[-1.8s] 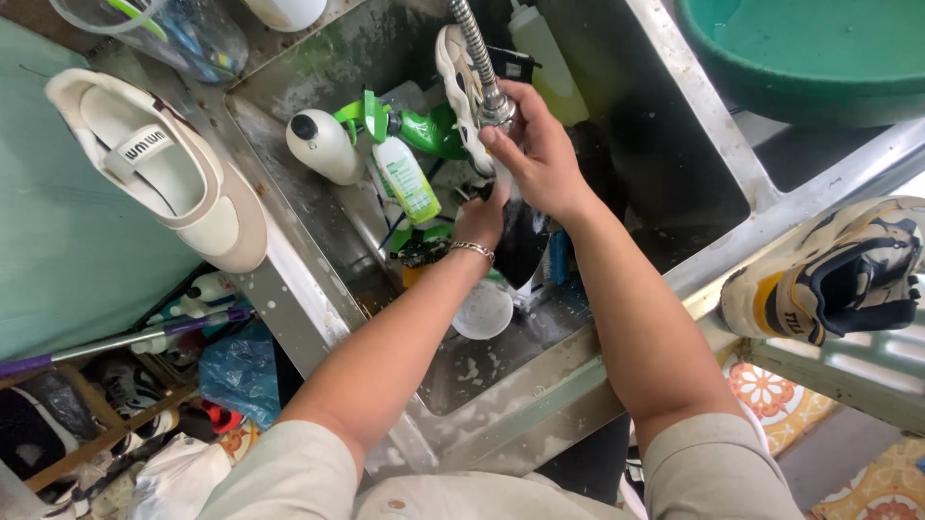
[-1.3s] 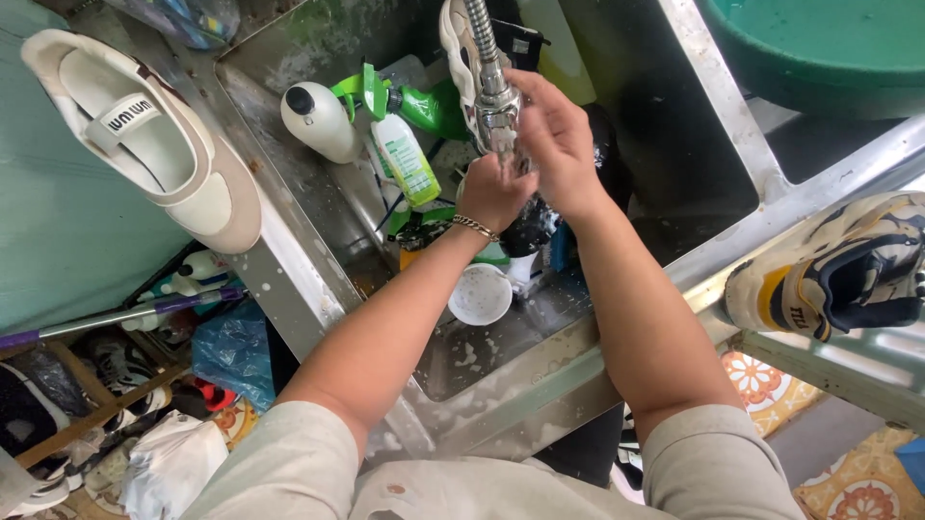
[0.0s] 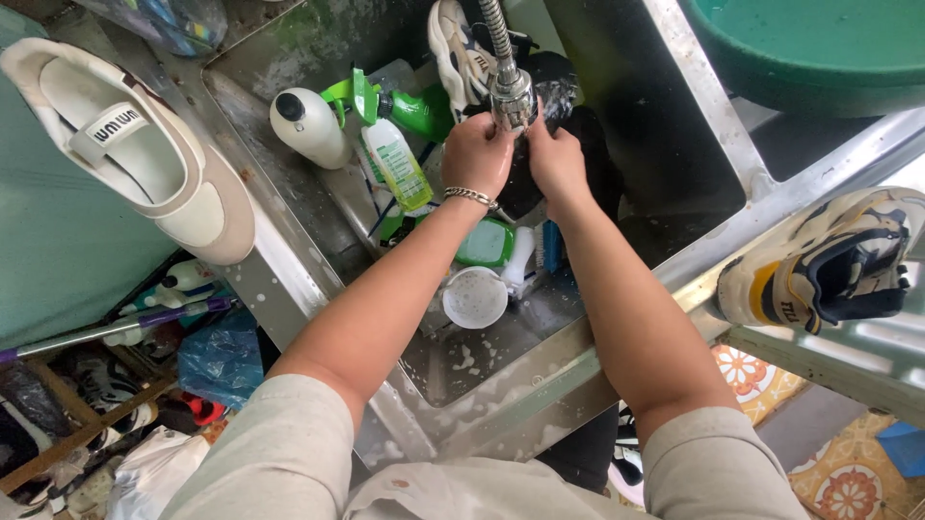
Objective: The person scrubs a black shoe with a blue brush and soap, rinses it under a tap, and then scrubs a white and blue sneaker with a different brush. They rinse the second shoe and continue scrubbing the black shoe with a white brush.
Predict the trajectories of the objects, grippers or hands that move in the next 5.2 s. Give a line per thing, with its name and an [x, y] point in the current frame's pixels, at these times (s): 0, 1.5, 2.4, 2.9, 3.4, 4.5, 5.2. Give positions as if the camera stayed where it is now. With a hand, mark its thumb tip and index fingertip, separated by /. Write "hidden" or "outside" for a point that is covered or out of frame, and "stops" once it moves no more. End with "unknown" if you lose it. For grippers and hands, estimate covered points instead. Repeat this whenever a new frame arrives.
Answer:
black lace-up shoe: [532, 123] [562, 133] [553, 138] [556, 134] [568, 125] [628, 59] [514, 127]
left hand: [515, 117]/[507, 148] [564, 123]/[518, 165] [554, 114]/[518, 153] [556, 117]/[523, 154] [566, 100]/[534, 152] [540, 135]/[541, 121] [490, 135]/[500, 132]
right hand: [522, 101]/[539, 135] [569, 97]/[579, 131] [558, 101]/[575, 126] [561, 98]/[582, 127] [564, 96]/[586, 121] [575, 109]/[677, 63] [533, 112]/[567, 118]

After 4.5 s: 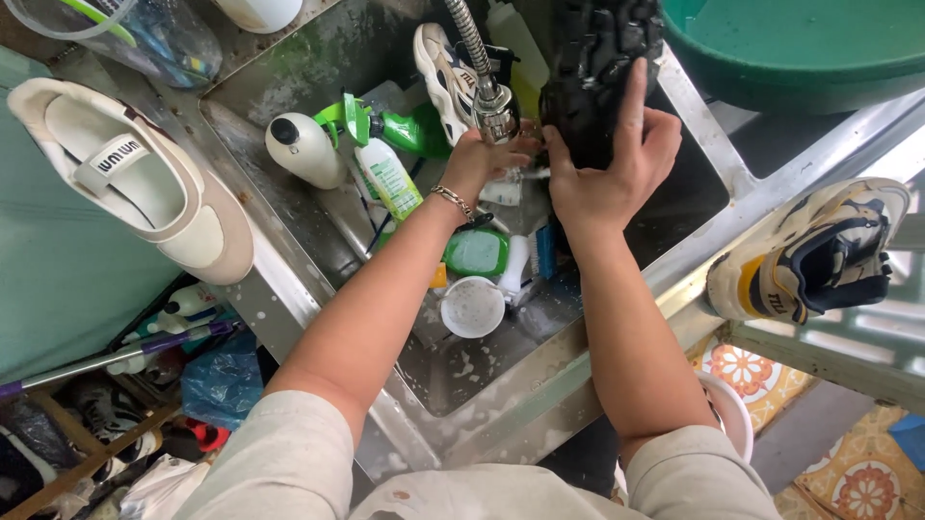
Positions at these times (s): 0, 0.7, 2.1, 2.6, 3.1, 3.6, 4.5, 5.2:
black lace-up shoe: [600, 72] [500, 141] [515, 136] [517, 136] [519, 133] [525, 125] [540, 101] [539, 102]
left hand: [525, 148]/[525, 134] [477, 149]/[486, 146] [481, 165]/[500, 132] [474, 168]/[498, 136] [470, 167]/[501, 139] [472, 170]/[491, 110] [493, 182]/[504, 164] [486, 170]/[501, 164]
right hand: [554, 121]/[645, 73] [515, 126]/[550, 129] [514, 141]/[558, 89] [495, 193]/[567, 91] [517, 188]/[564, 84] [505, 179]/[570, 83] [519, 171]/[589, 73] [512, 153]/[604, 85]

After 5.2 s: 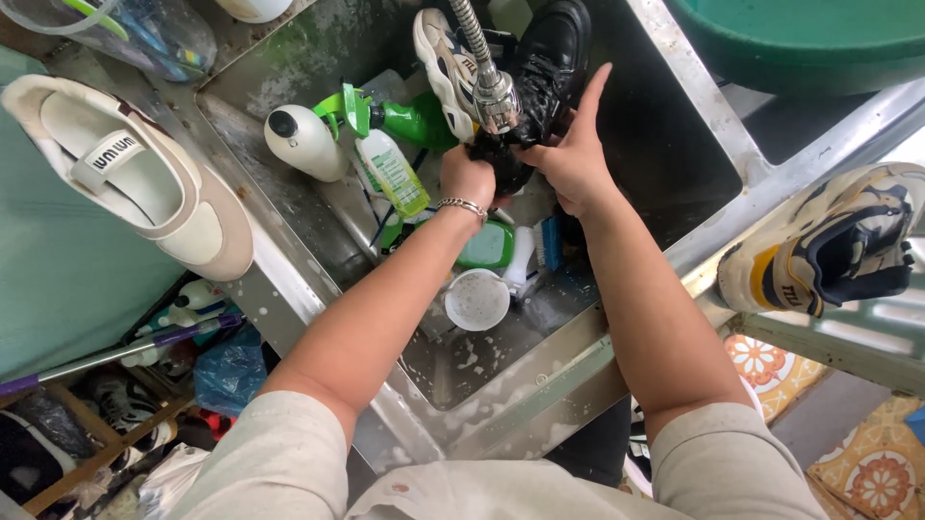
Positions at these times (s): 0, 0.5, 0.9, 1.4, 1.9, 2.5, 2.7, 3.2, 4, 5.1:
black lace-up shoe: [541, 90] [564, 89] [628, 81] [629, 75] [509, 127] [509, 143] [512, 136] [510, 128] [561, 78] [578, 79]
left hand: [487, 160]/[502, 155] [511, 168]/[522, 148] [543, 154]/[541, 141] [470, 137]/[471, 98] [473, 114]/[480, 110] [498, 105]/[488, 106] [495, 110]/[486, 105] [478, 105]/[477, 108] [498, 136]/[510, 164] [511, 145]/[521, 139]
right hand: [513, 143]/[608, 71] [543, 136]/[623, 70] [592, 114]/[749, 63] [582, 122]/[723, 62] [497, 173]/[557, 84] [507, 188]/[557, 110] [503, 176]/[561, 105] [497, 153]/[556, 104] [528, 124]/[616, 71] [539, 125]/[641, 82]

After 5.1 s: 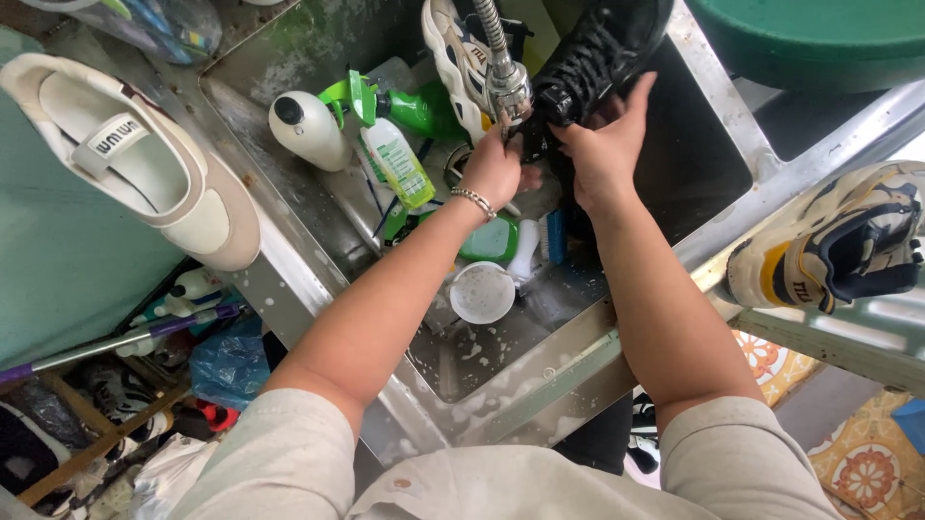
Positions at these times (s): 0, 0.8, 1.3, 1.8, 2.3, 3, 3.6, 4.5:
black lace-up shoe: [590, 69] [542, 162] [546, 145] [537, 168] [580, 204] [733, 398] [658, 337] hidden
left hand: [520, 137]/[529, 131] [480, 135]/[487, 76] [451, 87]/[453, 117] [463, 96]/[464, 87] [405, 209]/[393, 181] [362, 325]/[361, 312] [364, 323]/[367, 314] [449, 165]/[452, 156]
right hand: [550, 117]/[653, 73] [562, 206]/[591, 192] [544, 197]/[601, 130] [555, 226]/[599, 154] [576, 277]/[693, 239] [737, 400]/[756, 400] [651, 345]/[672, 357] [508, 163]/[518, 122]

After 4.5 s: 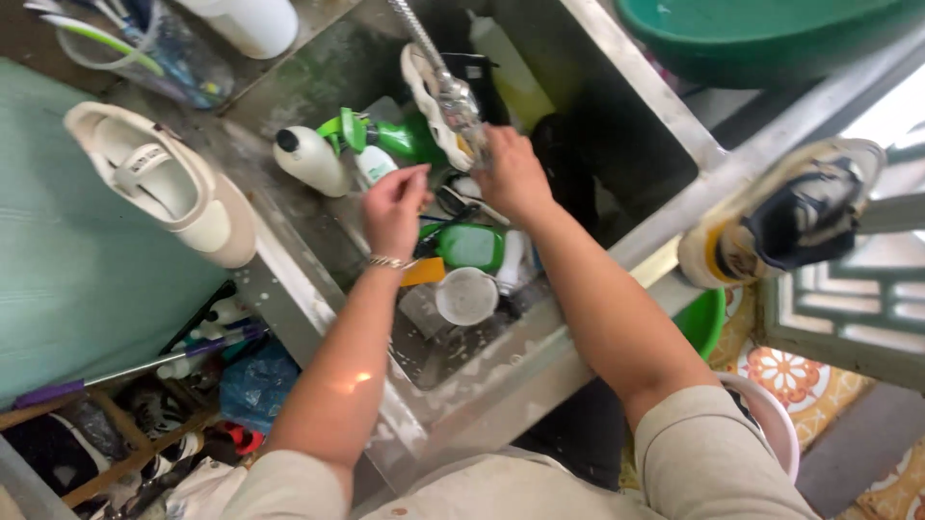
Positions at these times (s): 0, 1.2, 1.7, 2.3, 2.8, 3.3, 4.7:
white and blue sneaker: [439, 104] [436, 231] [414, 301] [391, 331] [381, 326] [379, 330] [378, 320]
white scrubbing brush: [483, 207] [483, 207] [483, 207] [483, 207] [473, 188] [467, 189] [398, 301]
left hand: [421, 177]/[425, 170] [406, 262]/[386, 210] [357, 333]/[356, 307] [368, 336]/[393, 323] [328, 324]/[366, 295] [340, 319]/[364, 295] [346, 317]/[354, 308]
right hand: [482, 177]/[487, 140] [485, 194]/[483, 179] [459, 237]/[434, 227] [435, 272]/[412, 258] [464, 191]/[462, 187] [447, 201]/[458, 181] [396, 302]/[397, 302]

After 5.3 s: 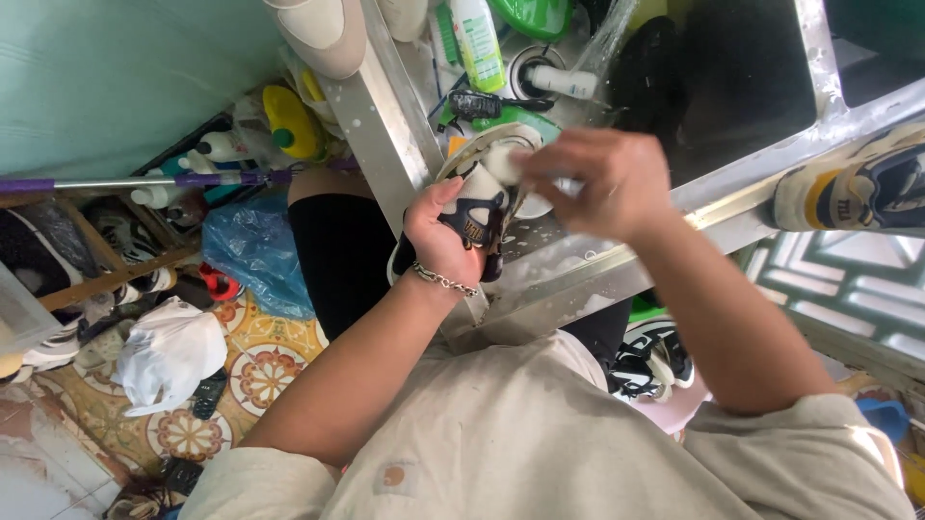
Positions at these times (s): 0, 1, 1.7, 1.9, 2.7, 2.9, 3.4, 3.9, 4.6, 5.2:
white and blue sneaker: [477, 195] [485, 192] [496, 198] [493, 196] [429, 158] [430, 153] [426, 146] [431, 148] [437, 157] [433, 158]
white scrubbing brush: [517, 170] [518, 186] [566, 165] [591, 121] [614, 115] stops
blue paintbrush with orange bristles: hidden hidden hidden hidden hidden hidden [589, 69] [729, 88] outside outside
left hand: [457, 181]/[478, 166] [464, 180]/[472, 164] [458, 177]/[483, 159] [456, 176]/[482, 158] [368, 136]/[405, 118] [373, 134]/[405, 120] [380, 126]/[400, 108] [386, 116]/[402, 101] [388, 134]/[416, 120] [379, 136]/[402, 134]
right hand: [529, 163]/[521, 159] [539, 178]/[546, 180] [572, 164]/[557, 171] [609, 138]/[595, 112] [518, 87]/[513, 86] [501, 84]/[489, 53] [556, 61]/[555, 56] [709, 70]/[716, 70] outside outside

